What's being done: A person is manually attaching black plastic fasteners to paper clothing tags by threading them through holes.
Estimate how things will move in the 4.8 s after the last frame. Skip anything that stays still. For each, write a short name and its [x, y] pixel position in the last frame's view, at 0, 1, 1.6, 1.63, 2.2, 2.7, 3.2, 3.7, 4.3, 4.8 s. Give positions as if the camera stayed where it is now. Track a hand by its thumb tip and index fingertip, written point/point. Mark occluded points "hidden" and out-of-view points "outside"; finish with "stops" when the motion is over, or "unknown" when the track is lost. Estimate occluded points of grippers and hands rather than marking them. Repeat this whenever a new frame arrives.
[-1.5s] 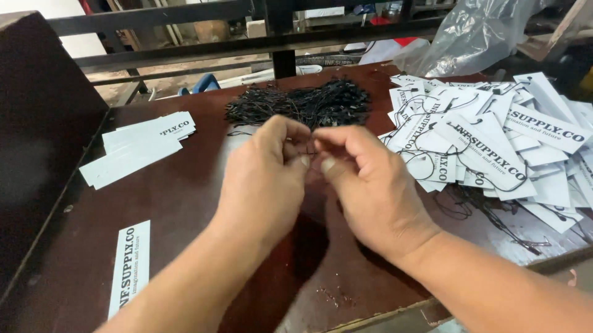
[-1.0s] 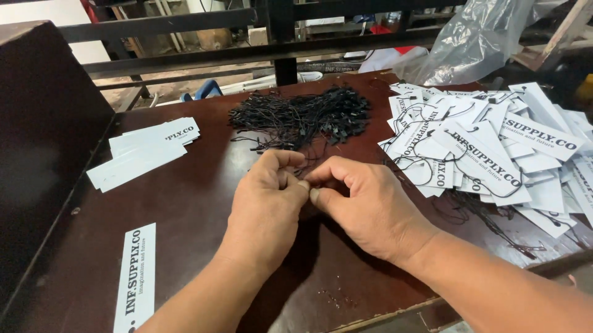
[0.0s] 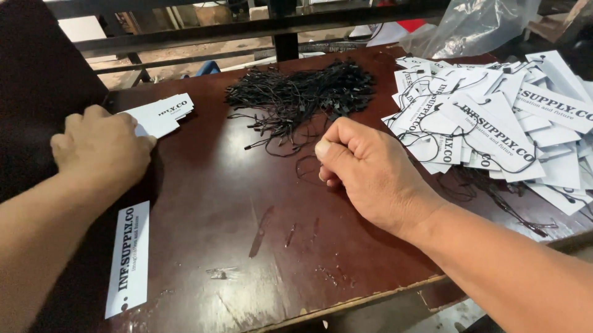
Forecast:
white paper clothing tag: [139, 130] [180, 90] [234, 105] [238, 106] [317, 166] [318, 175] [355, 173] [328, 176] [309, 173] [330, 198]
black string fastener: [308, 166] [307, 169] [310, 166] [311, 165] [338, 131] [329, 138] [329, 129] [291, 137] [270, 140] [271, 142]
left hand: [150, 136]/[131, 127] [151, 105]/[176, 80] [227, 109]/[226, 112] [231, 112]/[233, 115] [314, 168]/[328, 138] [321, 136]/[330, 146] [327, 123]/[325, 139] [223, 97]/[237, 94] [212, 73]/[212, 80] [207, 61]/[208, 70]
right hand: [323, 147]/[329, 168] [323, 151]/[328, 169] [328, 143]/[332, 159] [329, 143]/[333, 159] [343, 133]/[342, 140] [333, 137]/[334, 148] [342, 123]/[360, 150] [358, 129]/[345, 130] [290, 182]/[318, 172] [319, 187]/[329, 163]

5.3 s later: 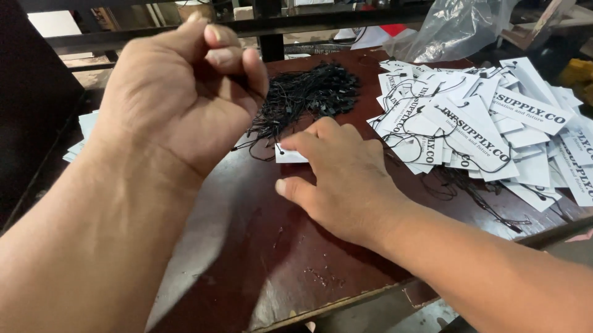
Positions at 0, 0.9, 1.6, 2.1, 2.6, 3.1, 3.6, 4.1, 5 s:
white paper clothing tag: [296, 153] [353, 109] [405, 115] [444, 120] stops
black string fastener: [264, 116] [274, 116] [370, 117] [438, 118] stops
black string fastener: hidden hidden hidden hidden [339, 117] [349, 117] [348, 134] [321, 126] [318, 158]
left hand: [203, 26]/[200, 28] [198, 130]/[190, 133] [261, 163]/[266, 164] [266, 165]/[272, 170] [269, 163]/[275, 167] [347, 102]/[354, 115] [319, 99]/[333, 95] [248, 106]/[255, 111] [321, 155]/[312, 143]
right hand: [281, 183]/[285, 147] [363, 111]/[354, 103] [452, 72]/[435, 59] [345, 123]/[338, 121] [351, 120]/[348, 129] [359, 126]/[349, 124] [379, 177]/[367, 177] [387, 151]/[376, 144] [308, 156]/[319, 164]

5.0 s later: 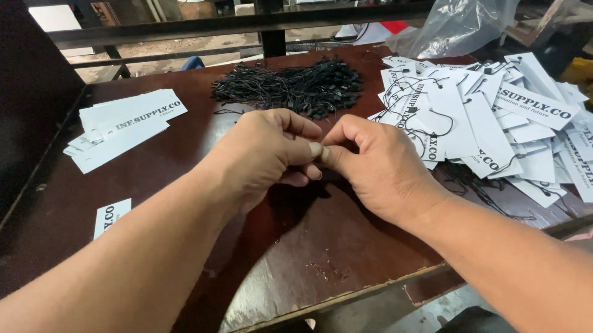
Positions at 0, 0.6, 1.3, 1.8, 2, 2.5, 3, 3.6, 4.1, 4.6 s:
white paper clothing tag: [120, 145] [120, 145] [120, 145] [120, 145] [126, 135] [106, 98] [227, 98] [302, 138] [321, 168] [330, 181]
black string fastener: [322, 153] [320, 149] [320, 156] [334, 173] [332, 172] [334, 170] [336, 168] [336, 157] [337, 148] [339, 128]
left hand: [326, 150]/[317, 137] [308, 155]/[306, 149] [319, 146]/[322, 140] [150, 137]/[127, 130] [113, 146]/[76, 163] [89, 102]/[82, 114] [197, 119]/[198, 101] [271, 123]/[268, 99] [322, 125]/[326, 129] [333, 138]/[336, 146]
right hand: [313, 150]/[324, 158] [337, 142]/[340, 154] [314, 163]/[320, 165] [328, 154]/[332, 165] [326, 155]/[329, 168] [325, 156]/[328, 169] [340, 143]/[340, 152] [334, 144]/[338, 154] [344, 132]/[348, 143] [338, 137]/[339, 149]

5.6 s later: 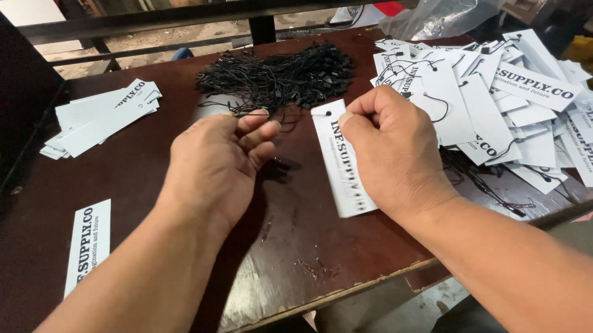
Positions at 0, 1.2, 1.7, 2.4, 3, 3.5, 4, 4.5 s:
white paper clothing tag: [345, 159] [377, 143] [470, 105] [486, 108] [499, 111] stops
black string fastener: [292, 114] [288, 102] [339, 115] hidden hidden hidden hidden hidden
black string fastener: hidden hidden hidden hidden [324, 88] [342, 111] [335, 117] [305, 117]
left hand: [232, 120]/[240, 117] [188, 104]/[181, 114] [280, 135]/[275, 141] [268, 129]/[268, 137] [280, 137]/[279, 144] [333, 88]/[330, 81] [277, 62]/[292, 62] [232, 89]/[243, 86]
right hand: [353, 121]/[352, 135] [388, 97]/[391, 104] [465, 46]/[439, 58] [383, 73]/[371, 76] [331, 87]/[344, 95] [353, 124]/[342, 130] [391, 171]/[381, 182] [376, 146]/[366, 145]

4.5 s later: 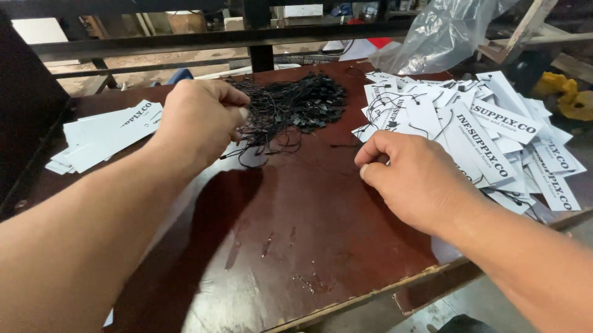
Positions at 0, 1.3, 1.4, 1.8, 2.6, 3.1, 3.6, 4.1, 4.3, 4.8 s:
white paper clothing tag: [109, 143] [109, 143] [109, 143] [109, 143] [126, 127] [240, 156] [286, 180] [313, 192] [308, 197] [315, 200]
black string fastener: [306, 143] [264, 170] [264, 169] [263, 174] [287, 177] [286, 176] [302, 161] [308, 154] [304, 152] [295, 161]
left hand: [239, 116]/[250, 113] [271, 157]/[292, 140] [270, 159]/[294, 145] [273, 159]/[296, 148] [133, 135]/[105, 123] [237, 131]/[255, 129] [296, 160]/[320, 149] [302, 150]/[302, 160] [295, 150]/[293, 165] [289, 154]/[291, 165]
right hand: [370, 171]/[361, 170] [281, 170]/[283, 173] [283, 172]/[286, 177] [278, 173]/[285, 178] [316, 147]/[313, 156] [314, 148]/[310, 157] [317, 147]/[314, 156] [314, 148]/[311, 160] [318, 153]/[309, 165] [306, 167]/[304, 172]

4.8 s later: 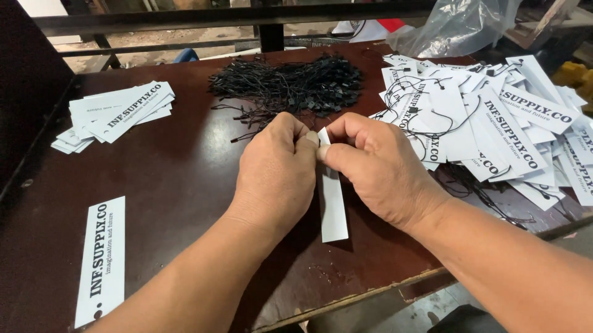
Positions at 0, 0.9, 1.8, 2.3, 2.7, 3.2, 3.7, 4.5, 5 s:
white paper clothing tag: [332, 188] [335, 155] [385, 124] [486, 103] stops
black string fastener: [320, 144] [314, 114] [310, 96] [439, 93] stops
left hand: [305, 138]/[307, 150] [255, 109]/[258, 117] [218, 96]/[205, 110] [242, 111]/[235, 97] [239, 121]/[250, 117] [251, 129]/[262, 129] [253, 130]/[265, 131] [254, 132]/[266, 134] [257, 131]/[268, 135]
right hand: [324, 152]/[321, 157] [355, 125]/[363, 140] [405, 91]/[407, 100] [504, 42]/[501, 26] [354, 101]/[340, 98] [334, 120]/[323, 108] [334, 120]/[326, 114] [332, 122]/[327, 124] [334, 119]/[333, 131]

